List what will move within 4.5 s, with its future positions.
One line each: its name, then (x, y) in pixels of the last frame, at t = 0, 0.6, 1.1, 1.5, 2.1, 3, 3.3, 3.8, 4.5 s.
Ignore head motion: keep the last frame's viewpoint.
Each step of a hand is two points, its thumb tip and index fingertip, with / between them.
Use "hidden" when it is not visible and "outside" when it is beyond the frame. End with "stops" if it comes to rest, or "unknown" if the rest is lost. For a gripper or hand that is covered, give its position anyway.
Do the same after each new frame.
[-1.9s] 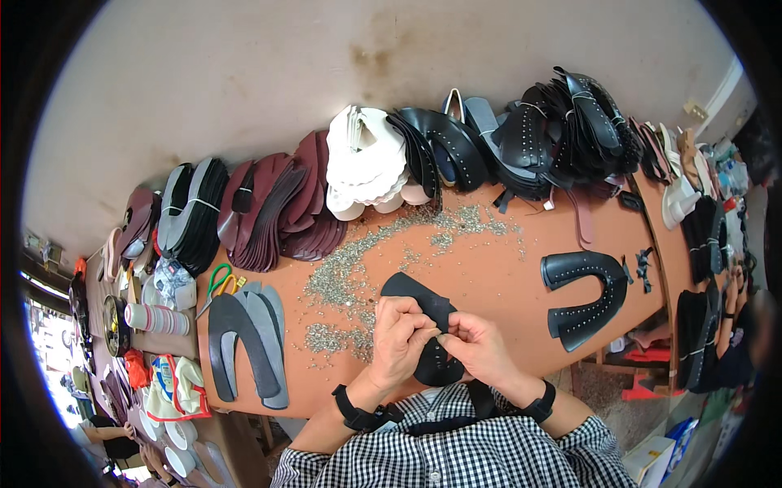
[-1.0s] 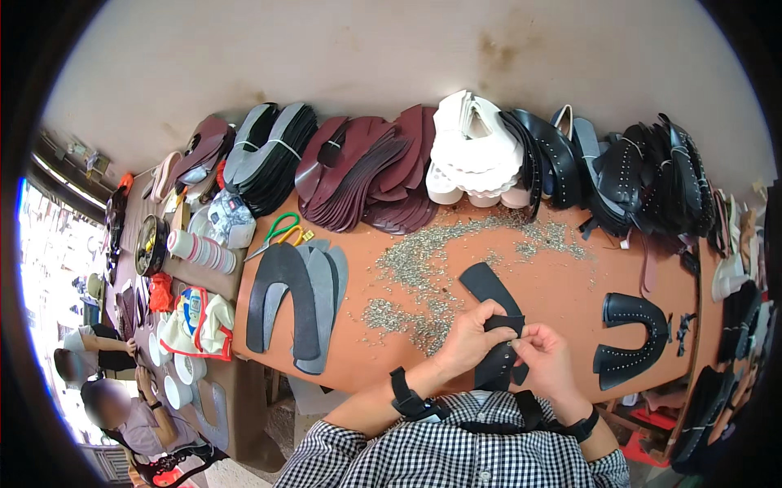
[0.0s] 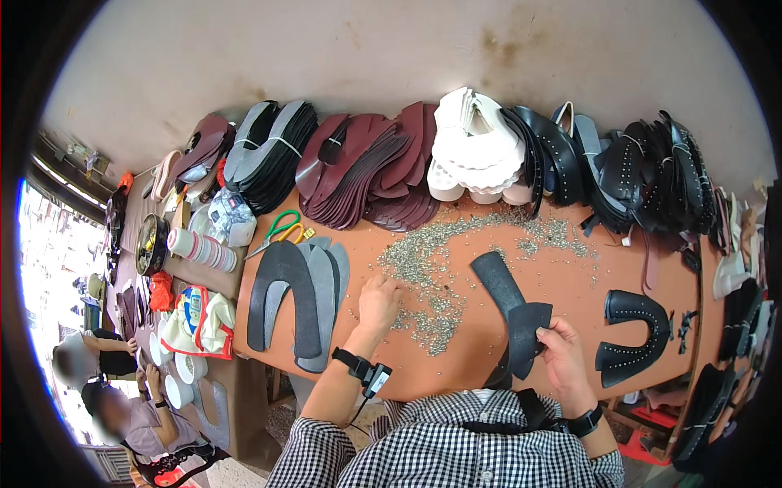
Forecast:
black U-shaped leather shoe upper: (520, 322) (519, 323) (518, 324) (520, 324) (503, 330) (503, 329) (506, 330) (504, 334) (510, 336)
left hand: (397, 290)/(398, 287) (402, 290)/(400, 290) (401, 290)/(400, 290) (399, 292)/(398, 291) (449, 311)/(451, 305) (475, 332)/(479, 320) (479, 339)/(488, 332) (491, 333)/(489, 323) (509, 339)/(508, 329)
right hand: (540, 329)/(537, 329) (536, 329)/(535, 329) (534, 327)/(536, 328) (536, 330)/(536, 331) (516, 332)/(514, 333) (513, 332)/(509, 332) (514, 332)/(509, 329) (517, 333)/(511, 330) (513, 340)/(508, 330)

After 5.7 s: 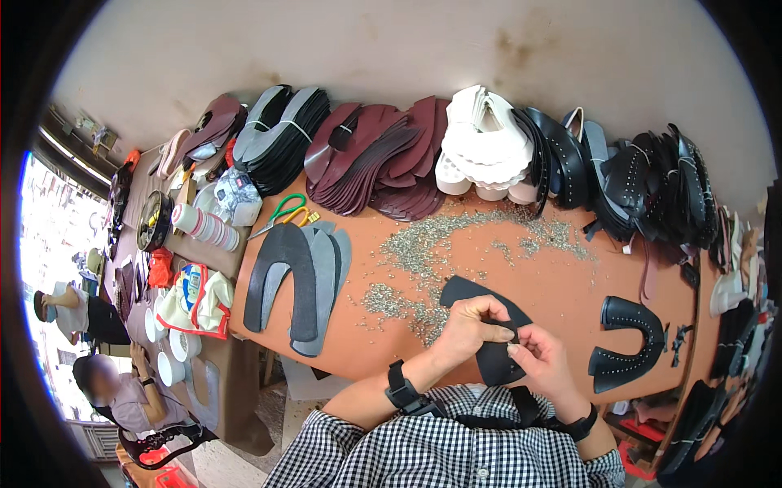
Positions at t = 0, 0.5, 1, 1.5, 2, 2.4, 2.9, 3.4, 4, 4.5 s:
black U-shaped leather shoe upper: (496, 342) (535, 325) (519, 327) (509, 338) (512, 330) (539, 331) (543, 339) (540, 336) (539, 336) (516, 332)
left hand: (507, 336)/(507, 320) (414, 287)/(413, 282) (432, 302)/(433, 305) (482, 315)/(485, 316) (504, 307)/(502, 307) (525, 356)/(524, 352) (533, 317)/(532, 313) (536, 320)/(534, 314) (532, 321)/(525, 298) (508, 307)/(501, 300)
right hand: (511, 347)/(514, 346) (564, 322)/(558, 316) (541, 350)/(535, 338) (521, 303)/(528, 294) (512, 284)/(507, 285) (538, 305)/(527, 298) (545, 319)/(543, 296) (532, 338)/(530, 314) (536, 336)/(534, 315) (512, 338)/(508, 318)

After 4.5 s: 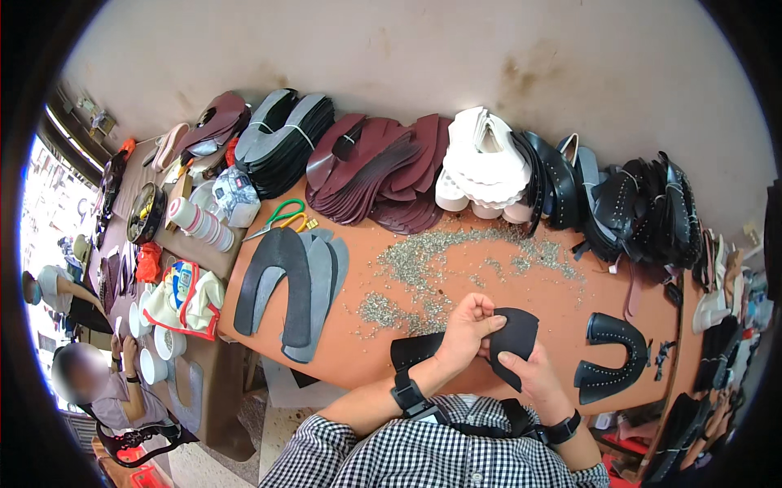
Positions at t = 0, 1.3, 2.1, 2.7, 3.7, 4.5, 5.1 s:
black U-shaped leather shoe upper: (508, 343) (521, 353) (526, 345) (520, 346) (518, 357) (505, 358) (518, 361)
left hand: (500, 319)/(494, 312) (436, 310)/(435, 309) (515, 344)/(512, 336) (513, 344)/(503, 334) (515, 340)/(514, 336) (500, 334)/(500, 335) (408, 304)/(403, 304)
right hand: (505, 348)/(501, 329) (528, 340)/(524, 327) (521, 347)/(517, 335) (516, 354)/(509, 336) (521, 351)/(513, 335) (510, 347)/(503, 330) (534, 337)/(529, 330)

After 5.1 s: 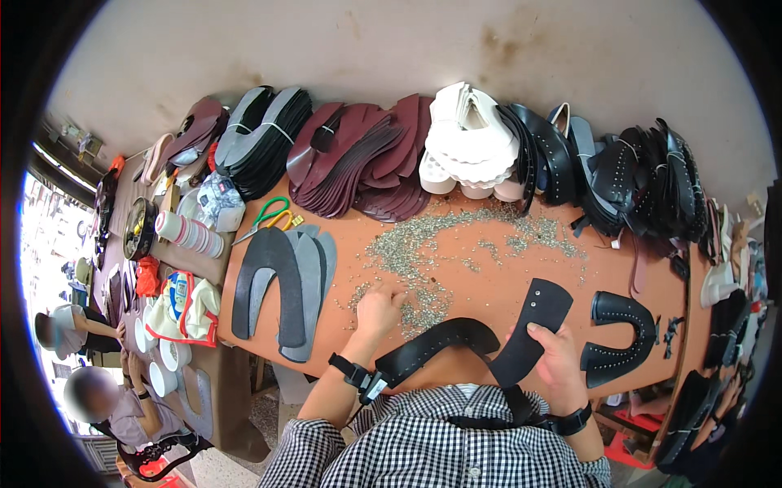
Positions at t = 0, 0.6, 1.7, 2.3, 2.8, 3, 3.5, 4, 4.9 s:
left hand: (402, 295)/(398, 295) (418, 298)/(417, 296) (517, 310)/(509, 306) (393, 283)/(394, 280) (409, 288)/(409, 288) (479, 324)/(478, 321) (505, 328)/(505, 323) (508, 322)/(504, 319) (510, 318)/(503, 316)
right hand: (532, 326)/(527, 317) (522, 328)/(516, 315) (523, 326)/(520, 312) (546, 314)/(546, 302) (527, 329)/(525, 316) (524, 327)/(521, 315) (524, 328)/(519, 316) (523, 325)/(518, 314) (519, 322)/(513, 309)

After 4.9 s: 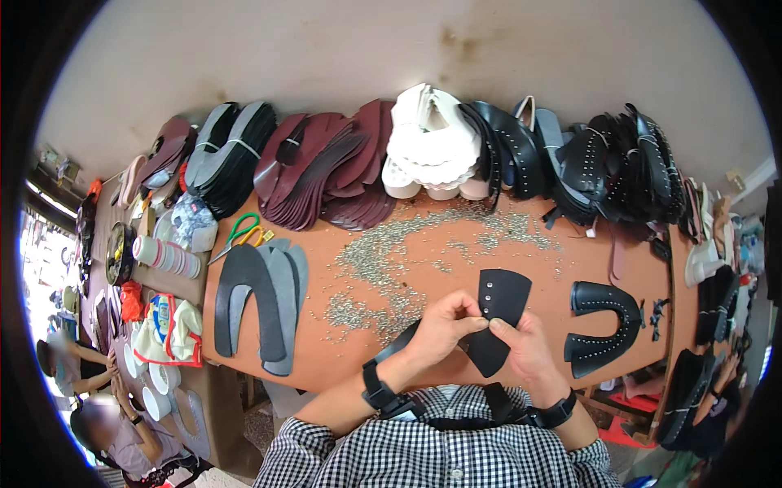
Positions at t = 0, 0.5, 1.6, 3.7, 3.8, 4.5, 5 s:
black U-shaped leather shoe upper: (490, 339) (488, 339) (516, 339) (497, 335) (496, 340) (514, 333) (514, 332)
left hand: (486, 318)/(478, 316) (483, 316)/(470, 311) (377, 289)/(376, 287) (497, 313)/(488, 311) (496, 317)/(486, 315) (400, 289)/(400, 285) (381, 290)/(378, 290)
right hand: (495, 321)/(488, 308) (497, 317)/(487, 311) (523, 321)/(518, 313) (503, 325)/(499, 309) (504, 325)/(499, 313) (518, 312)/(517, 304) (523, 317)/(521, 306)

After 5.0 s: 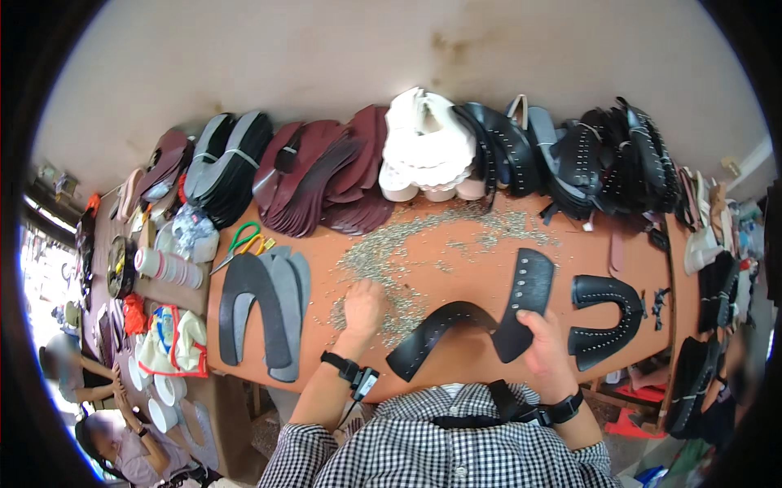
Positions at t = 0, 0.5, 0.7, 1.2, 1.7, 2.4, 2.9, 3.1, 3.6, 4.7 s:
black U-shaped leather shoe upper: (513, 327) (503, 327) (504, 328) (497, 319) (501, 323) (521, 335) (515, 333) (507, 333) (513, 338) (501, 325)
left hand: (380, 295)/(377, 295) (482, 329)/(479, 325) (486, 325)/(484, 321) (483, 318)/(476, 312) (486, 310)/(481, 307) (386, 309)/(385, 309) (384, 308)/(379, 302) (387, 304)/(386, 305) (383, 307)/(379, 306) (485, 320)/(485, 317)
right hand: (521, 311)/(518, 301) (509, 315)/(500, 308) (510, 318)/(500, 309) (499, 318)/(491, 311) (504, 317)/(501, 305) (533, 313)/(524, 307) (526, 320)/(517, 306) (519, 319)/(508, 308) (528, 319)/(518, 310) (506, 324)/(499, 315)

